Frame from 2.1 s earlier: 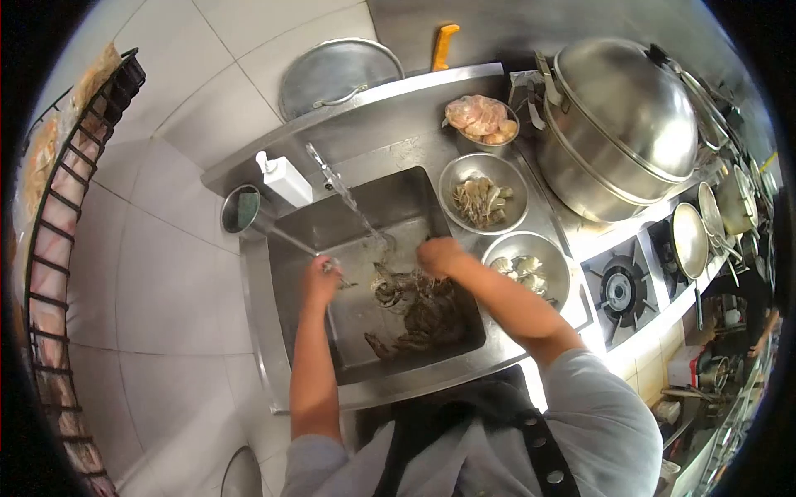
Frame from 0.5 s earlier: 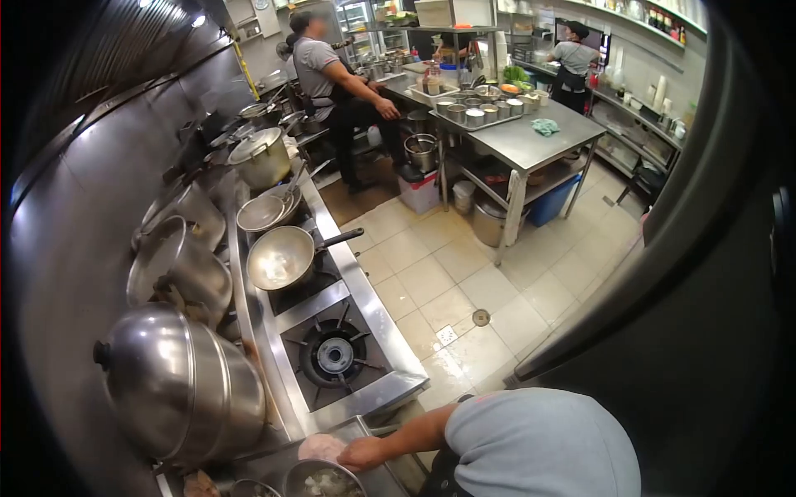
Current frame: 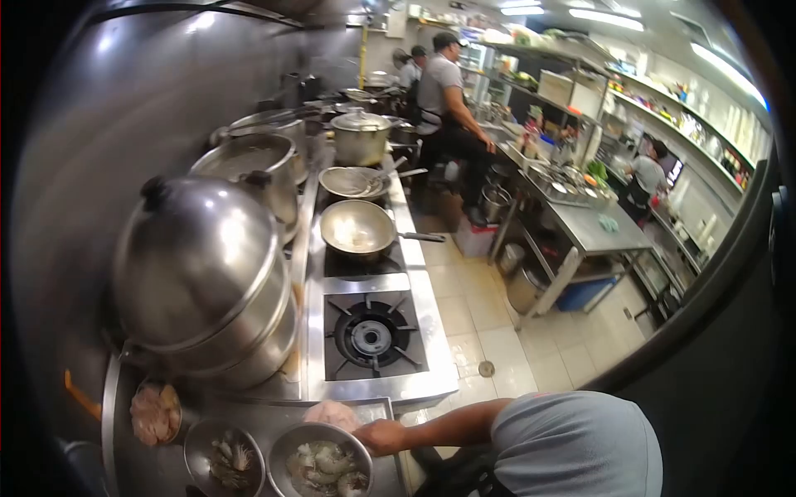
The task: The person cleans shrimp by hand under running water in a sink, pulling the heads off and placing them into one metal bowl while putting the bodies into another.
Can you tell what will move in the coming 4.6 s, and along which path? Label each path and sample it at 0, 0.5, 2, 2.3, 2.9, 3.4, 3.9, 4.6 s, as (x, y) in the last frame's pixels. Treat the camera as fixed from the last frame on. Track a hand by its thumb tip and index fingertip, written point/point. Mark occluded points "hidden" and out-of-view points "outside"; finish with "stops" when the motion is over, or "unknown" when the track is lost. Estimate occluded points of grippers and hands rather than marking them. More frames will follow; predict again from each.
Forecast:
left hand: (270, 483)/(258, 485) outside outside outside outside outside outside outside
right hand: (363, 446)/(353, 437) (375, 439)/(369, 430) (321, 461)/(318, 457) outside outside outside outside outside

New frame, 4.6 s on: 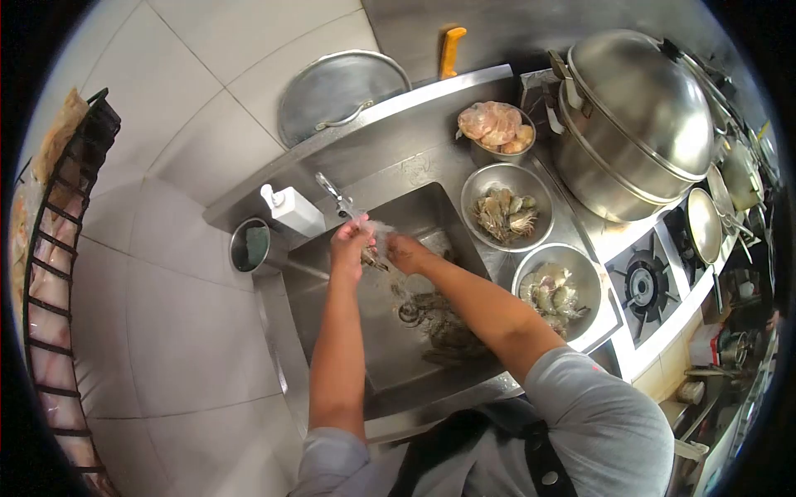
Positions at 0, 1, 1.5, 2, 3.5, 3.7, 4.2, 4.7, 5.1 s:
raw grey shrimp: (371, 246) (371, 336) (479, 303) hidden hidden hidden hidden hidden hidden
raw grey shrimp: hidden hidden hidden hidden (427, 261) (438, 274) (374, 262) (372, 247) (376, 255)
left hand: (367, 225)/(365, 216) (373, 310)/(373, 303) (479, 302)/(479, 286) (470, 284)/(458, 271) (430, 265)/(420, 263) (437, 274)/(428, 274) (384, 261)/(378, 247) (376, 239)/(367, 234) (376, 246)/(368, 245)
right hand: (386, 247)/(384, 240) (444, 298)/(442, 294) (505, 226)/(499, 211) (615, 282)/(615, 279) (591, 308)/(591, 305) (457, 304)/(461, 280) (381, 264)/(371, 256) (375, 244)/(375, 241) (391, 249)/(393, 249)

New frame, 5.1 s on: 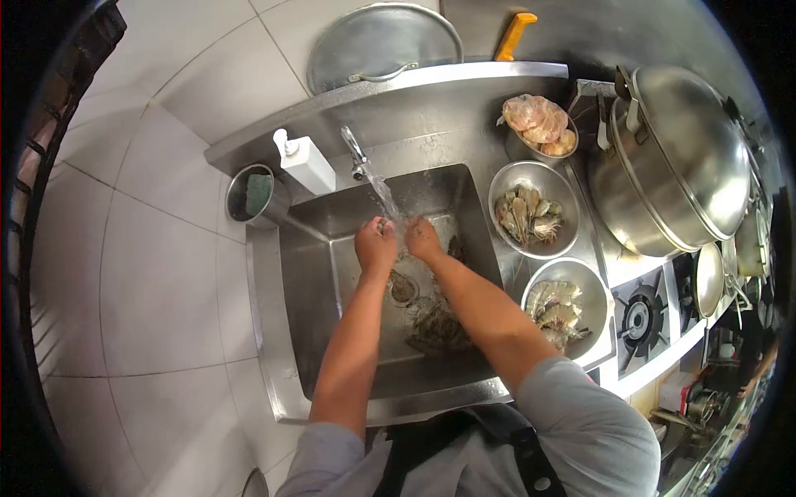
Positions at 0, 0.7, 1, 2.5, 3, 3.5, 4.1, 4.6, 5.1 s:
raw grey shrimp: (386, 229) (417, 262) (489, 247) hidden hidden hidden hidden hidden hidden
raw grey shrimp: hidden hidden hidden hidden (398, 278) (407, 255) (407, 230) (382, 226) (394, 228)
left hand: (389, 220)/(380, 216) (430, 238)/(425, 228) (494, 235)/(491, 220) (401, 298)/(399, 299) (405, 281)/(396, 279) (413, 261)/(404, 257) (397, 223)/(401, 215) (390, 217)/(387, 213) (395, 214)/(393, 212)
right hand: (403, 225)/(404, 225) (446, 339)/(442, 333) (465, 362)/(458, 355) (622, 309)/(621, 311) (593, 337)/(602, 329) (600, 335)/(596, 333) (439, 242)/(437, 212) (394, 226)/(386, 219) (401, 227)/(401, 225)

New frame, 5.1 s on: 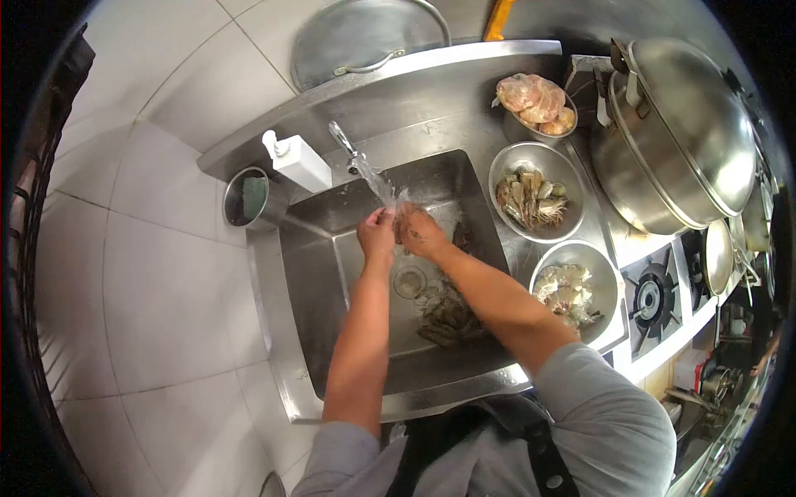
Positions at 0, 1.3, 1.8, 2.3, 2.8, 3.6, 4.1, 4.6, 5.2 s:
raw grey shrimp: (393, 221) (395, 226) (375, 252) (474, 328) hidden hidden hidden hidden hidden
left hand: (393, 206)/(391, 204) (392, 202)/(392, 202) (386, 252)/(384, 244) (494, 307)/(492, 288) (501, 275)/(495, 265) (469, 260)/(468, 259) (457, 233)/(453, 231) (408, 217)/(404, 213) (390, 201)/(388, 205)
right hand: (401, 219)/(400, 217) (411, 220)/(410, 217) (444, 280)/(436, 265) (550, 232)/(547, 206) (631, 320)/(626, 318) (586, 334)/(594, 327) (604, 329)/(605, 328) (622, 328)/(624, 323) (402, 220)/(401, 209)

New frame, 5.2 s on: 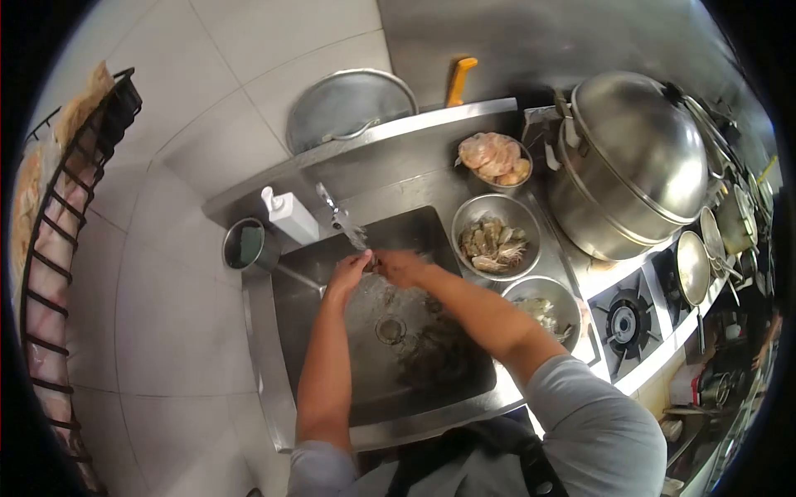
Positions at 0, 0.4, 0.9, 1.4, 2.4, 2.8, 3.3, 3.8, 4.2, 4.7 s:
raw grey shrimp: (373, 262) (366, 264) (371, 275) (369, 270) (467, 324) hidden hidden hidden hidden hidden
raw grey shrimp: hidden hidden hidden hidden hidden hidden (392, 278) (394, 285) (402, 311) (390, 291)
left hand: (367, 251)/(366, 254) (369, 252)/(367, 247) (365, 261)/(366, 265) (366, 258)/(364, 252) (474, 324)/(471, 306) (436, 302)/(433, 298) (386, 302)/(384, 300) (405, 300)/(396, 294) (401, 294)/(397, 294) (394, 287)/(392, 286)
right hand: (377, 267)/(376, 258) (369, 260)/(370, 254) (373, 269)/(377, 266) (383, 270)/(384, 260) (500, 246)/(500, 225) (581, 345)/(581, 346) (544, 366)/(547, 360) (529, 365)/(544, 348) (576, 365)/(573, 366) (395, 302)/(403, 289)

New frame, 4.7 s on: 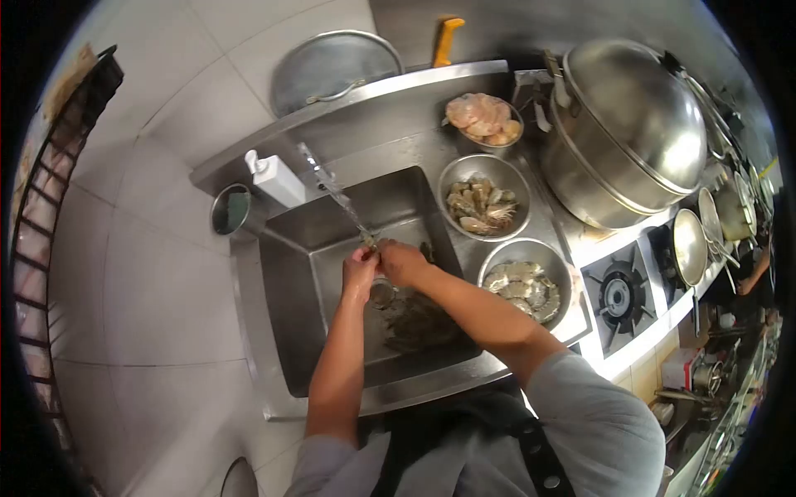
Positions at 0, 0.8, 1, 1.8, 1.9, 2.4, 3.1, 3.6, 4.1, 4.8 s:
raw grey shrimp: (373, 250) (350, 228) (353, 226) (386, 282) (419, 280) hidden hidden hidden hidden hidden
raw grey shrimp: hidden hidden hidden hidden hidden hidden hidden (400, 264) (376, 228) (345, 225)
left hand: (377, 246)/(376, 246) (345, 207)/(345, 206) (347, 215)/(344, 214) (385, 272)/(382, 261) (418, 273)/(413, 259) (414, 273)/(411, 269) (436, 286)/(438, 284) (406, 262)/(402, 264) (370, 217)/(360, 212) (350, 224)/(348, 213)
right hand: (379, 262)/(387, 249) (352, 218)/(353, 215) (363, 219)/(366, 218) (466, 236)/(468, 226) (487, 205)/(491, 184) (594, 309)/(587, 312) (558, 322)/(564, 319) (566, 322)/(566, 318) (408, 252)/(410, 235) (352, 225)/(352, 218)

